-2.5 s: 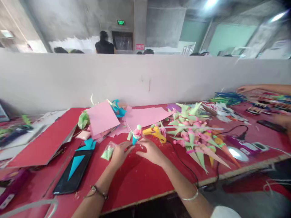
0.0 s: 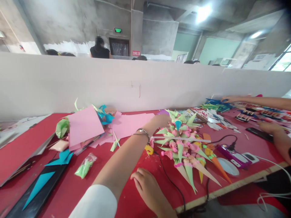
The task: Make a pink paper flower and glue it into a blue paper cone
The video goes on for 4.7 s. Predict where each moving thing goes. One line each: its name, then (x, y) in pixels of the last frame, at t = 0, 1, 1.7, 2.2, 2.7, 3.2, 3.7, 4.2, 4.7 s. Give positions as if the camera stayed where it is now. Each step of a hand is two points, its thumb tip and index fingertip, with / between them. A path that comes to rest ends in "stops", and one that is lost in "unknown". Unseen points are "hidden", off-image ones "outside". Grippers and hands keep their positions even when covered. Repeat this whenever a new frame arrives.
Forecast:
large pink paper sheet with curved cut: (132, 124) (132, 124) (132, 124) (132, 124) (135, 123) (133, 122) (131, 121) (127, 115) (64, 81)
yellow hot glue gun: (149, 149) (149, 149) (139, 144) (138, 147) (140, 146) (140, 146) (139, 146) (138, 147) (138, 149)
small clear bag of green pieces: (85, 166) (87, 163) (84, 169) (85, 166) (80, 170) stops
left hand: (168, 124)/(167, 125) (89, 167)/(91, 154) (88, 171)/(90, 161) (93, 170)/(94, 155) (127, 139)/(125, 133) unknown
right hand: (138, 178)/(133, 181) (153, 157)/(155, 149) (146, 153)/(147, 150) (147, 155)/(148, 151) stops

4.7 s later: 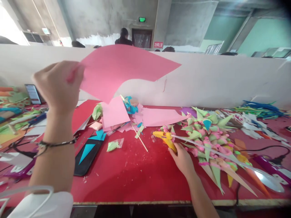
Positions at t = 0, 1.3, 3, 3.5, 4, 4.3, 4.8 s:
large pink paper sheet with curved cut: (121, 68) (130, 170) hidden (161, 115) stops
rectangular pink paper sheet: (115, 113) (115, 113) (113, 118) (114, 119) (141, 170) (154, 185) (148, 168)
left hand: (82, 70)/(84, 67) (141, 214)/outside (108, 122)/(101, 116) (109, 113)/(108, 112) (125, 174)/(129, 178) (129, 203)/(144, 185) (133, 180)/(135, 175)
right hand: (171, 148)/(171, 145) (152, 158)/(148, 160) unknown

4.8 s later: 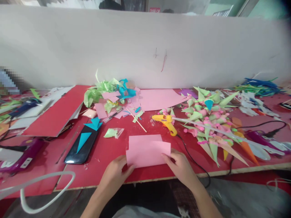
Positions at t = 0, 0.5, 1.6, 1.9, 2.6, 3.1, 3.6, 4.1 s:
left hand: (133, 164)/(135, 159) (144, 161)/(145, 148) (154, 175)/(154, 153) (153, 175)/(154, 153) (152, 174)/(155, 154) unknown
right hand: (163, 154)/(160, 157) (159, 148)/(163, 153) (161, 145)/(165, 153) (163, 146)/(166, 154) (164, 147)/(164, 153) stops

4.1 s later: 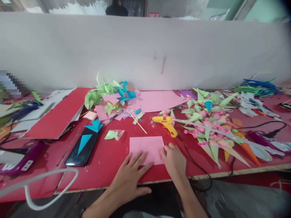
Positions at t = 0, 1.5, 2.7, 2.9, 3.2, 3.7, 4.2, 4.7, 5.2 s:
rectangular pink paper sheet: (147, 150) (148, 152) (138, 153) (142, 155) (147, 164) (152, 160) (151, 165) (144, 157) (151, 150)
left hand: (151, 192)/(154, 163) (122, 191)/(131, 168) (123, 147)/(118, 154) (128, 147)/(123, 153) (138, 144)/(135, 146) (106, 126)/(107, 129) (142, 147)/(133, 151) (129, 144)/(128, 144) (117, 132)/(115, 133)
right hand: (164, 148)/(165, 153) (167, 187)/(165, 165) (178, 135)/(178, 141) (164, 147)/(161, 141) (147, 142)/(151, 146) (157, 141)/(165, 150) (149, 143)/(150, 149) (158, 139)/(155, 135) (160, 135)/(165, 144)

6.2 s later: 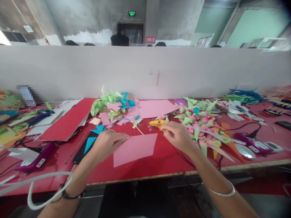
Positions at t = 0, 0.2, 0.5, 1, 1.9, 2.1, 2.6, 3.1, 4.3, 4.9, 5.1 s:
rectangular pink paper sheet: (135, 149) (145, 151) (144, 156) (144, 143) (135, 150) (135, 148) (138, 151) (134, 146) (138, 147) (140, 146) (137, 148)
left hand: (127, 138)/(127, 141) (137, 142)/(138, 142) (136, 140)/(137, 142) (126, 150)/(134, 143) (139, 150)/(137, 151) (139, 151)/(135, 149) (129, 142)/(131, 136) (128, 126)/(130, 124) (124, 129)/(124, 130) (121, 142)/(121, 153) (117, 140)/(115, 151)
right hand: (166, 130)/(160, 133) (149, 140)/(147, 143) (148, 141)/(147, 145) (158, 131)/(156, 136) (133, 161)/(138, 147) (133, 160)/(138, 148) (145, 139)/(142, 139) (150, 137)/(146, 140) (160, 136)/(161, 146) (157, 142)/(161, 153) (158, 141)/(163, 152)

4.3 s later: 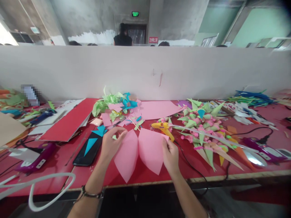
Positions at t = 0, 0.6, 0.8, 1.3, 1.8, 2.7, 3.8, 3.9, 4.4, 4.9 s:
rectangular pink paper sheet: (139, 151) (141, 149) (139, 152) (139, 157) (140, 158) (148, 158) (147, 155) stops
left hand: (126, 132)/(126, 132) (121, 145)/(122, 156) (118, 143)/(116, 154) (114, 146)/(113, 154) (114, 143)/(109, 155) (133, 159)/(135, 145) (144, 172)/(143, 146) stops
right hand: (163, 140)/(163, 150) (159, 146)/(163, 157) (161, 145)/(166, 156) (162, 146)/(168, 156) (165, 144)/(170, 155) (162, 147)/(160, 137) (146, 151)/(148, 153) stops

